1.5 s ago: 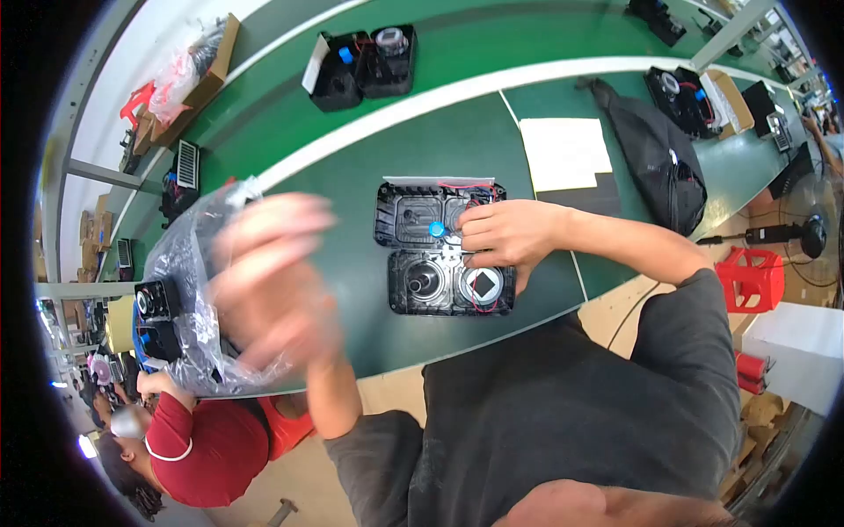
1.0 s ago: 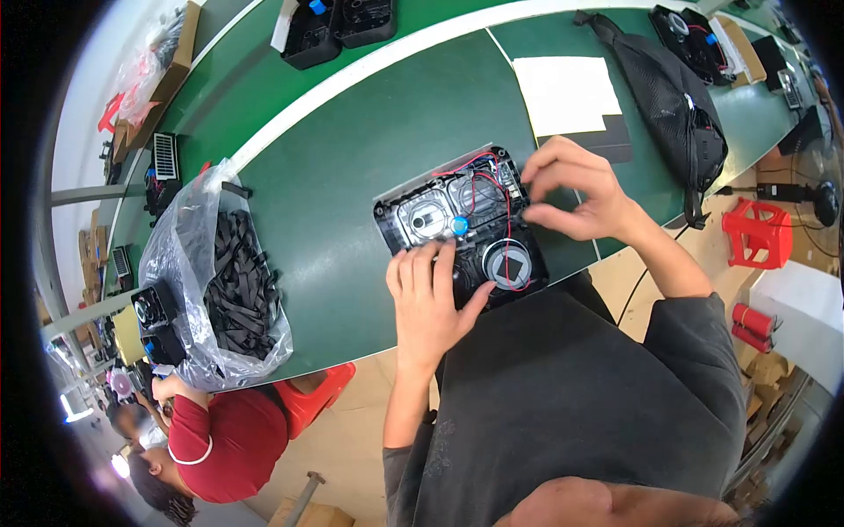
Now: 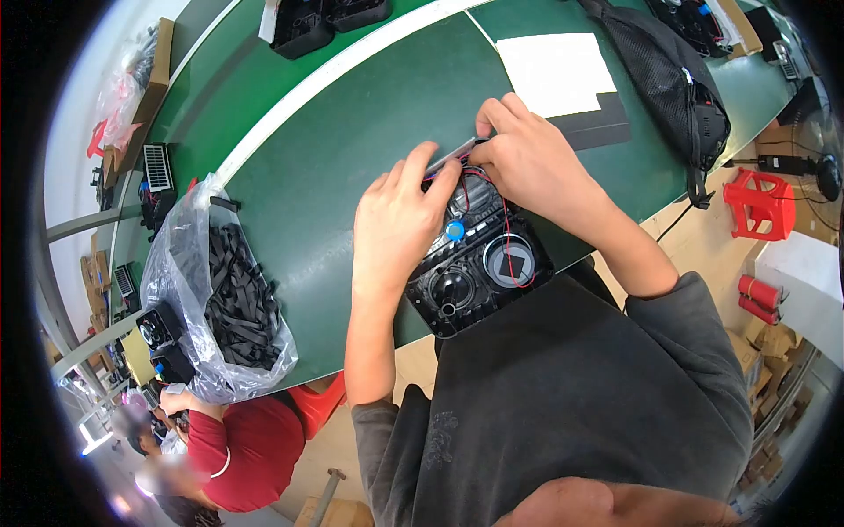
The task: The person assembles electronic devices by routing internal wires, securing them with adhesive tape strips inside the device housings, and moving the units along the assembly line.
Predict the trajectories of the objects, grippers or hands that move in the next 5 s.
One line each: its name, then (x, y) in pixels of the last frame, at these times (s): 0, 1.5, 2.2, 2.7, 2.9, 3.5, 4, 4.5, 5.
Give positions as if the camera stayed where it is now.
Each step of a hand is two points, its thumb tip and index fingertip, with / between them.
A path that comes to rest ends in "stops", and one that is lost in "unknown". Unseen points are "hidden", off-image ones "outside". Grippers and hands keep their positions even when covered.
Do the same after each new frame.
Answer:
small black tape strip: hidden (609, 103) (598, 121) (491, 215) (489, 216) (487, 210) (495, 202) stops
left hand: (437, 187)/(451, 160) (503, 226)/(492, 188) (499, 220)/(490, 211) (482, 226)/(475, 209) (483, 228)/(475, 217) (485, 225)/(480, 217) (499, 221)/(483, 198) (492, 216)/(489, 201) (494, 217)/(494, 209)
right hand: (487, 165)/(481, 161) (610, 114)/(607, 93) (598, 130)/(602, 120) (509, 214)/(502, 207) (510, 216)/(503, 209) (506, 219)/(501, 207) (508, 205)/(503, 193) (516, 207)/(509, 195) (517, 204)/(518, 198)

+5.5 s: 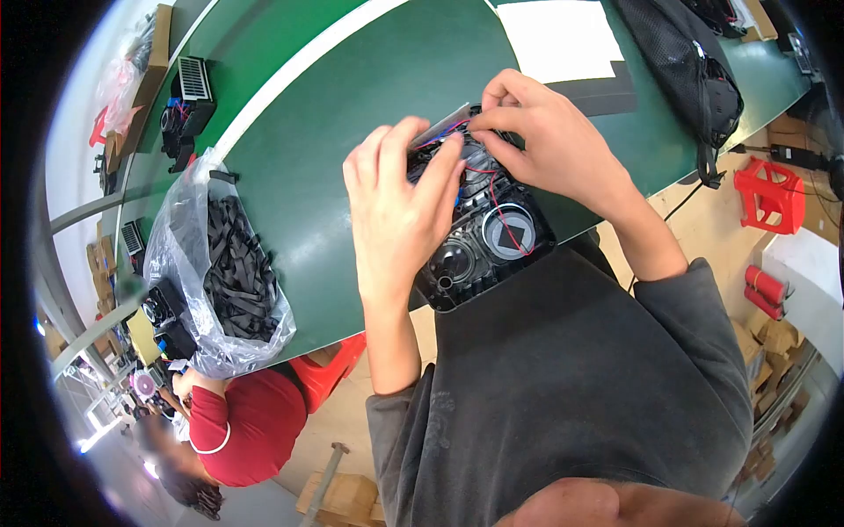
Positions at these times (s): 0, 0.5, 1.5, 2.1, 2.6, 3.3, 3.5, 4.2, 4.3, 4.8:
open black speaker housing with wires: (468, 211) (450, 219) (459, 216) (459, 216) (462, 206) stops
black fabric strap: hidden hidden (349, 111) (512, 182) (503, 114) (507, 103) stops
left hand: (455, 169)/(453, 142) (500, 174)/(452, 131) (361, 150)/(345, 157) (493, 212)/(497, 200) (477, 155)/(475, 138) (476, 152)/(476, 131) (478, 148)/(474, 136) (471, 145)/(469, 132) stops
right hand: (484, 139)/(480, 128) (496, 162)/(485, 130) (439, 148)/(421, 138) (529, 189)/(515, 174) (512, 103)/(501, 88) (519, 113)/(497, 96) (506, 110)/(494, 102) stops

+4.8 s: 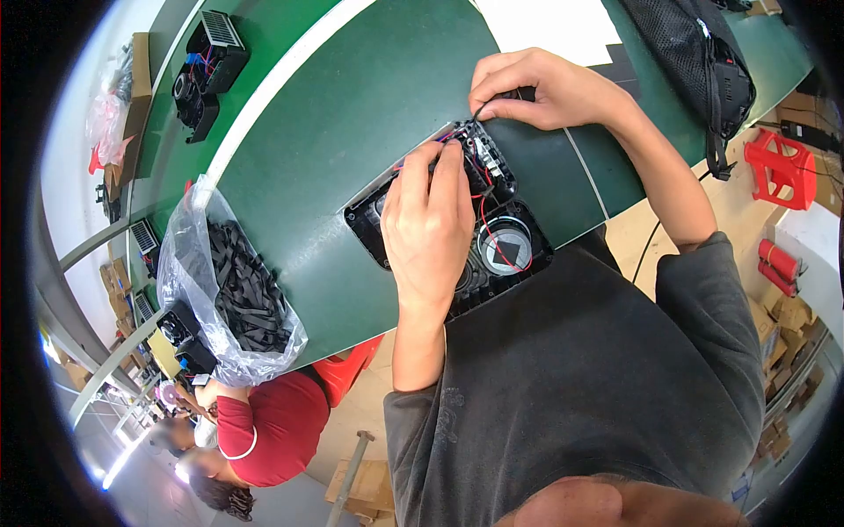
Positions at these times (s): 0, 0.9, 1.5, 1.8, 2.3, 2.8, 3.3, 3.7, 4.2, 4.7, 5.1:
open black speaker housing with wires: (451, 219) (452, 235) (443, 244) (445, 243) (447, 242) (454, 246) (463, 248) (449, 233) (404, 209) (174, 136) (185, 83)
open black speaker housing with wires: (210, 74) (210, 74) (210, 74) (210, 74) (210, 74) (210, 74) (210, 74) (210, 74) (210, 74) outside outside
black fabric strap: (485, 107) (482, 80) (482, 80) (482, 80) (482, 80) (482, 80) (482, 80) (482, 80) (482, 80) hidden hidden
left hand: (454, 162)/(451, 144) (416, 201)/(433, 160) (424, 181)/(432, 151) (431, 164)/(437, 145) (427, 162)/(434, 144) (443, 163)/(451, 144) (444, 249)/(414, 193) (462, 315)/(421, 278) (472, 276)/(419, 265) (236, 135)/(202, 158) (240, 77)/(211, 97)
right hand: (488, 118)/(477, 111) (489, 184)/(483, 153) (484, 216)/(475, 145) (497, 219)/(493, 155) (497, 219)/(494, 159) (509, 232)/(501, 164) (500, 226)/(500, 168) (512, 206)/(511, 142) (522, 119)/(524, 85) (278, 48)/(264, 4) (289, 26)/outside

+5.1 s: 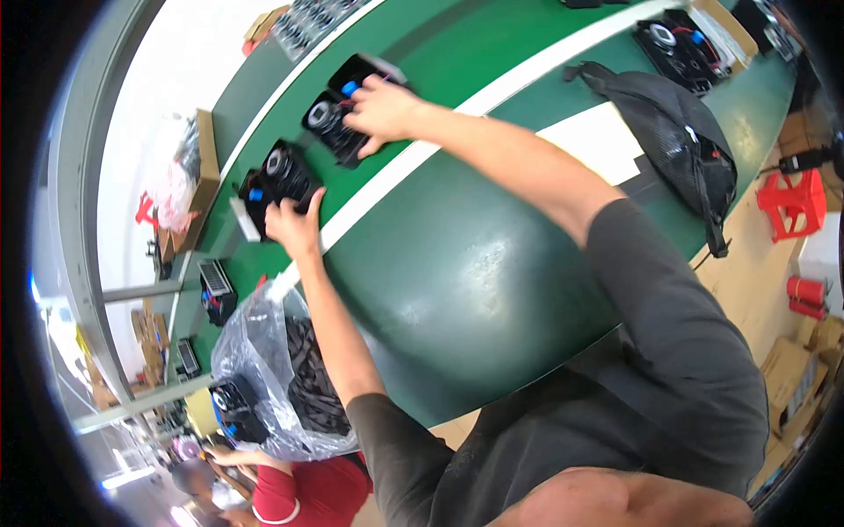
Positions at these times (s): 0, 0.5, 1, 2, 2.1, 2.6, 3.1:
open black speaker housing with wires: (274, 191) (304, 167) (329, 258) stops
open black speaker housing with wires: (351, 108) (480, 299) (497, 340) (503, 334) (503, 334) (503, 333) (506, 324)
left hand: (320, 194)/(293, 206) (347, 179)/(320, 179) (521, 395)/(481, 346) (483, 342)/(464, 329) (475, 318)/(471, 301) (489, 271)/(484, 254) (483, 283)/(483, 263)
right hand: (367, 158)/(367, 123) (545, 330)/(531, 304) (569, 336)/(540, 329) (545, 275)/(535, 261) (532, 287)/(524, 267) (513, 268)/(507, 259) (508, 257)/(511, 255)

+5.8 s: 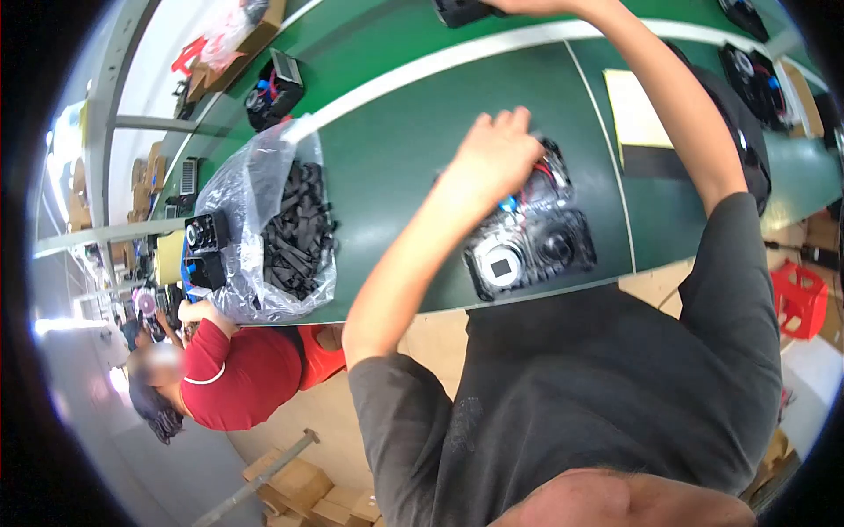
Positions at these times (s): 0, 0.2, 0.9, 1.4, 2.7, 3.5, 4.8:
open black speaker housing with wires: hidden (526, 223) (527, 226) (528, 222) (513, 213) (518, 205) (510, 210)
pale backing sheet with black tape strips: (641, 121) (641, 121) (641, 121) (641, 121) (605, 145) (605, 149) (598, 132)
small black tape strip: hidden hidden hidden hidden (656, 164) (655, 165) (534, 190)

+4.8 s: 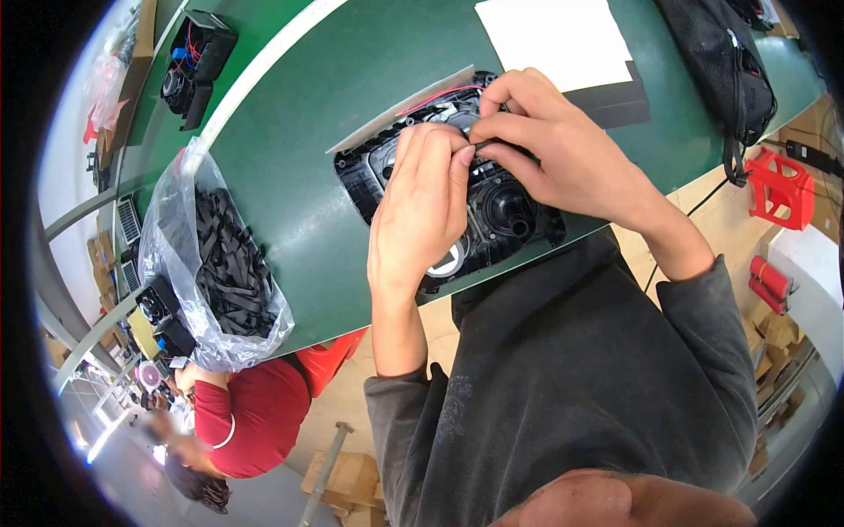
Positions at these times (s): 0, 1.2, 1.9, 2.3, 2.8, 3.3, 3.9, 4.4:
black fabric strap: hidden hidden hidden hidden hidden hidden (223, 267) (293, 173)
small black tape strip: (477, 145) (501, 138) (500, 146) (496, 144) hidden hidden hidden hidden
left hand: (466, 152)/(464, 147) (491, 148)/(490, 137) (483, 159)/(486, 147) (482, 159)/(485, 146) (505, 274)/(460, 194) (494, 302)/(427, 230) (223, 262)/(219, 261) (264, 199)/(203, 175)
right hand: (492, 156)/(483, 141) (521, 150)/(513, 130) (522, 148)/(521, 142) (522, 147)/(522, 144) (527, 105)/(502, 84) (498, 100)/(480, 89) (494, 96)/(479, 86) (498, 115)/(489, 91)

